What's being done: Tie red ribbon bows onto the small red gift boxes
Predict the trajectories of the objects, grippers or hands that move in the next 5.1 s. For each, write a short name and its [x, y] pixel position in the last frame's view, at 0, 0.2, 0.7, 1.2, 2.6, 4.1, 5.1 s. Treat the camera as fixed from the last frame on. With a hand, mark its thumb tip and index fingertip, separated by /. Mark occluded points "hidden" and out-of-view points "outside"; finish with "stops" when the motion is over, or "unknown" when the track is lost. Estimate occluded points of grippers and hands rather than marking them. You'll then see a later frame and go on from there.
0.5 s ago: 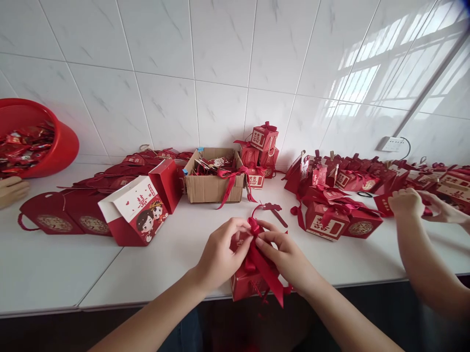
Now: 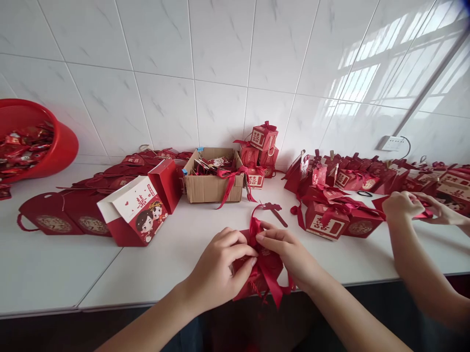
left hand: [252, 258]/[261, 260] [250, 258]/[265, 257] [251, 266]/[271, 265] [254, 244]/[253, 240] [243, 238]/[247, 239] [246, 238]/[248, 238] [245, 234]/[248, 237]
right hand: [254, 235]/[256, 249] [254, 234]/[253, 247] [255, 233]/[255, 247] [255, 234]/[256, 247] [271, 235]/[255, 224] [274, 265]/[276, 278] [272, 240]/[250, 233]

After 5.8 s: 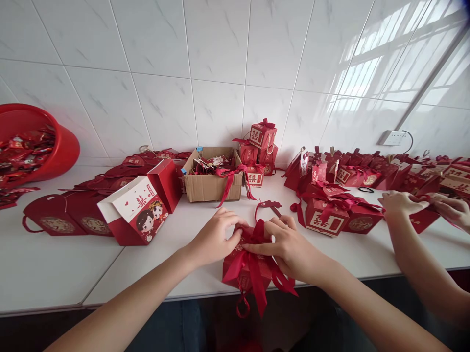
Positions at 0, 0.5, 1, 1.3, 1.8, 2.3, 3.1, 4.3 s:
left hand: [240, 231]/[248, 234] [243, 239]/[245, 241] [244, 242]/[247, 241] [244, 240]/[251, 242] [236, 240]/[241, 243] [248, 236]/[240, 246] [260, 235]/[246, 244] [260, 240]/[245, 248]
right hand: [269, 245]/[241, 247] [269, 245]/[245, 255] [269, 246]/[249, 256] [270, 245]/[247, 256] [270, 246]/[247, 257] [271, 245]/[247, 254] [272, 245]/[258, 248] [279, 239]/[278, 244]

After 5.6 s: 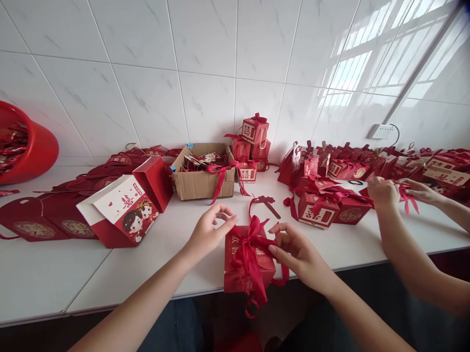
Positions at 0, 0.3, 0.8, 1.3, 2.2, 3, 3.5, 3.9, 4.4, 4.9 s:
left hand: [236, 220]/[230, 225] [252, 277]/[233, 283] [208, 248]/[215, 258] [233, 232]/[237, 235] [240, 230]/[238, 237] [250, 238]/[237, 242] [257, 239]/[228, 240] [257, 247]/[231, 243] [256, 248]/[226, 238] [252, 243]/[223, 236]
right hand: [272, 245]/[271, 238] [280, 251]/[281, 237] [284, 255]/[285, 245] [272, 232]/[268, 216] [268, 246]/[252, 238] [273, 253]/[245, 245] [276, 248]/[277, 243] [279, 256]/[283, 246] [279, 256]/[288, 247] [277, 251]/[285, 241]

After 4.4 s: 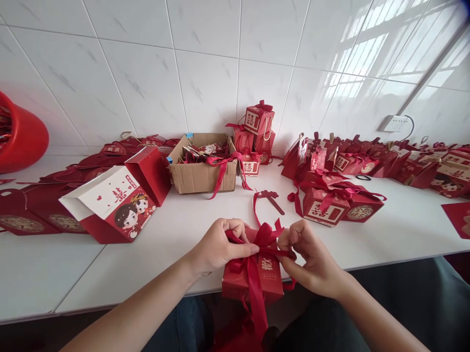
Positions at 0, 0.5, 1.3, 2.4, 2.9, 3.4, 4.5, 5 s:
small red gift box with ribbon bow: [252, 267] [250, 259] [250, 261] [249, 263] [250, 263] [248, 259] [239, 263] [237, 262]
left hand: [260, 249]/[227, 238] [255, 243]/[224, 235] [225, 236]/[221, 253] [227, 233]/[229, 230] [243, 218]/[243, 219] [220, 235]/[215, 236] [231, 238]/[233, 244] [229, 247]/[223, 249]
right hand: [285, 258]/[297, 250] [284, 253]/[294, 244] [253, 240]/[250, 241] [254, 237]/[249, 237] [245, 239]/[248, 235] [283, 231]/[271, 215] [243, 239]/[241, 241] [245, 240]/[243, 243]

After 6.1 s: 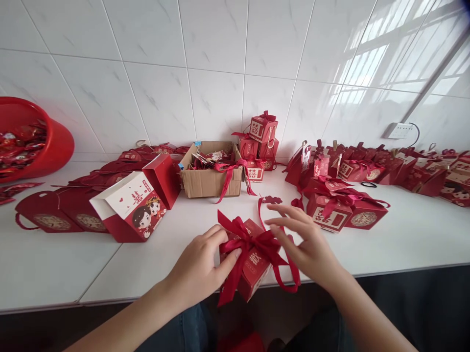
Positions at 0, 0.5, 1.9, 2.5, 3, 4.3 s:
left hand: [238, 246]/[238, 249] [237, 240]/[241, 233] [257, 237]/[248, 230] [257, 238]/[251, 230] [257, 238]/[252, 230] [256, 235]/[248, 239]
right hand: [272, 229]/[264, 229] [272, 240]/[263, 234] [271, 243]/[260, 243] [278, 244]/[270, 245] [280, 245]/[272, 246] [262, 226]/[268, 230]

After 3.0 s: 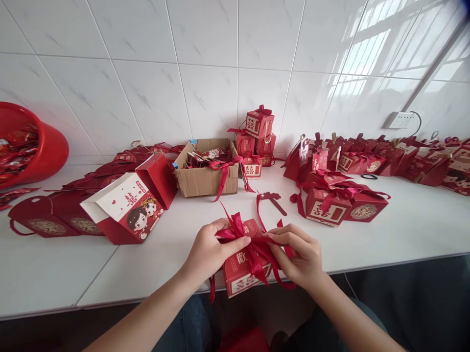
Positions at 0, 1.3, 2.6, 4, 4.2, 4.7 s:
small red gift box with ribbon bow: [245, 258] [247, 264] [248, 257] [254, 230] [253, 230] [250, 225]
left hand: [251, 236]/[247, 228] [250, 234]/[243, 238] [231, 279]/[230, 261] [251, 203]/[244, 210] [248, 202]/[243, 208] [225, 227]/[225, 227]
right hand: [275, 243]/[267, 244] [257, 224]/[263, 227] [276, 264]/[283, 248] [278, 234]/[276, 231] [277, 233]/[276, 231] [268, 228]/[265, 226]

